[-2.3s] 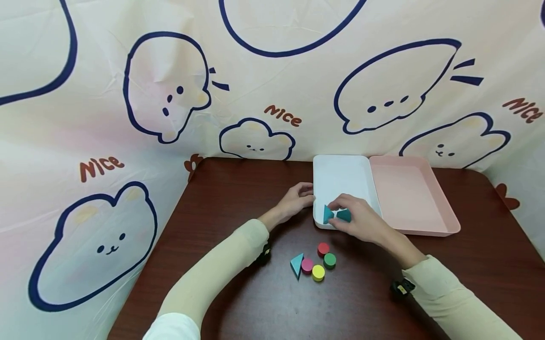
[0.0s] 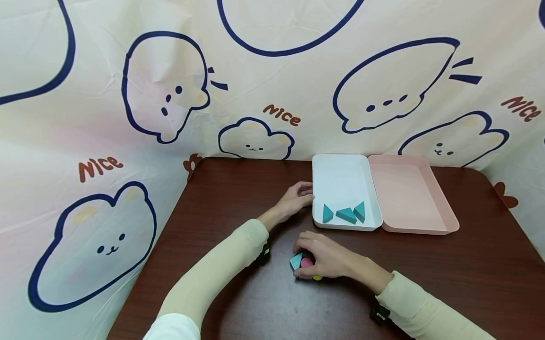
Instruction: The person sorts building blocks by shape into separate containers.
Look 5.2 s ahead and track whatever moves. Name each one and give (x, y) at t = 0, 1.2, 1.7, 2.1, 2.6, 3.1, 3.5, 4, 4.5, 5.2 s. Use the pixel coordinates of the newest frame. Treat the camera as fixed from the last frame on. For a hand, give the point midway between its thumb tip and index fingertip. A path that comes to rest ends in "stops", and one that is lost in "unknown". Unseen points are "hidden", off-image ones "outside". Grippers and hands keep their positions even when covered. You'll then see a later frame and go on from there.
teal triangular block: (296, 262) (296, 262) (297, 253) (305, 236) (308, 234) (313, 229) (318, 220) (323, 213) (332, 202) (338, 195)
right hand: (288, 266) (287, 270) (288, 258) (295, 242) (298, 240) (303, 234) (308, 224) (313, 215) (320, 206) (328, 198)

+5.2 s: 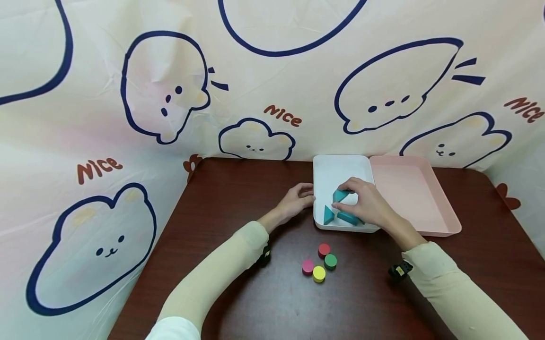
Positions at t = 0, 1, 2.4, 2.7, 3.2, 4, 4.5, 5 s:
right hand: (329, 199) (333, 195) (336, 200) (335, 199) (336, 199) (341, 199) (345, 200) (347, 199)

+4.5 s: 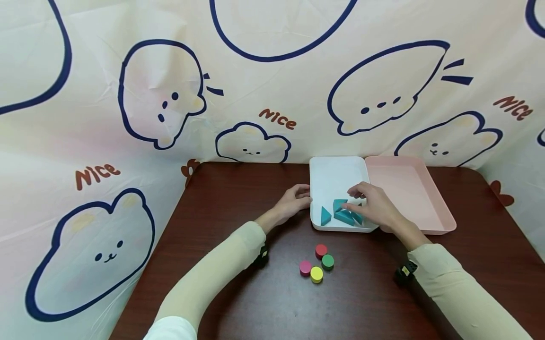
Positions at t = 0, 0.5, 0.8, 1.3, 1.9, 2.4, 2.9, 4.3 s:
left hand: (306, 192) (305, 192) (304, 188) (304, 189) (316, 204) (321, 227) (320, 241) (320, 251)
right hand: (341, 200) (342, 200) (345, 200) (354, 199) (366, 196) (394, 187) (421, 182) (437, 190)

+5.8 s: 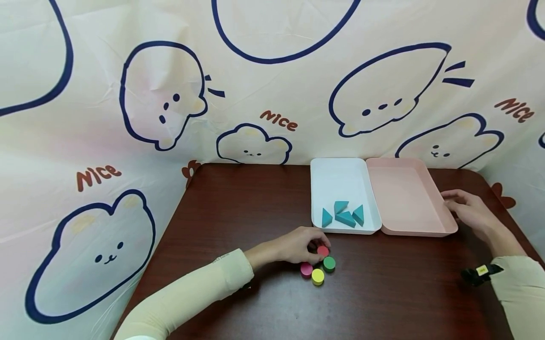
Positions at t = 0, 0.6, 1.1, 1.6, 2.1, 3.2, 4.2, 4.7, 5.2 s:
red cylinder block: (323, 251) (323, 251) (323, 252) (324, 248) (330, 236) (367, 210) (398, 207) (397, 215) (395, 222)
left hand: (320, 254) (320, 253) (320, 254) (321, 250) (328, 239) (365, 212) (396, 209) (396, 218) (393, 223)

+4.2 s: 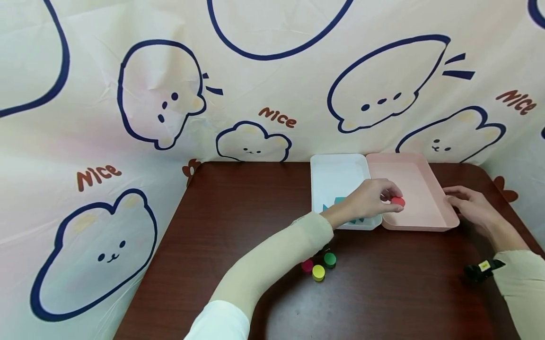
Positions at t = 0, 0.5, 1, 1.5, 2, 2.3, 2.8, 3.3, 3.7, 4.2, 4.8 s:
red cylinder block: (398, 202) (397, 211) (396, 217) (390, 211) (385, 205) stops
left hand: (397, 205) (396, 214) (393, 219) (392, 214) (381, 215) (372, 221) (354, 234) (344, 243) (335, 249) (327, 254) (325, 257)

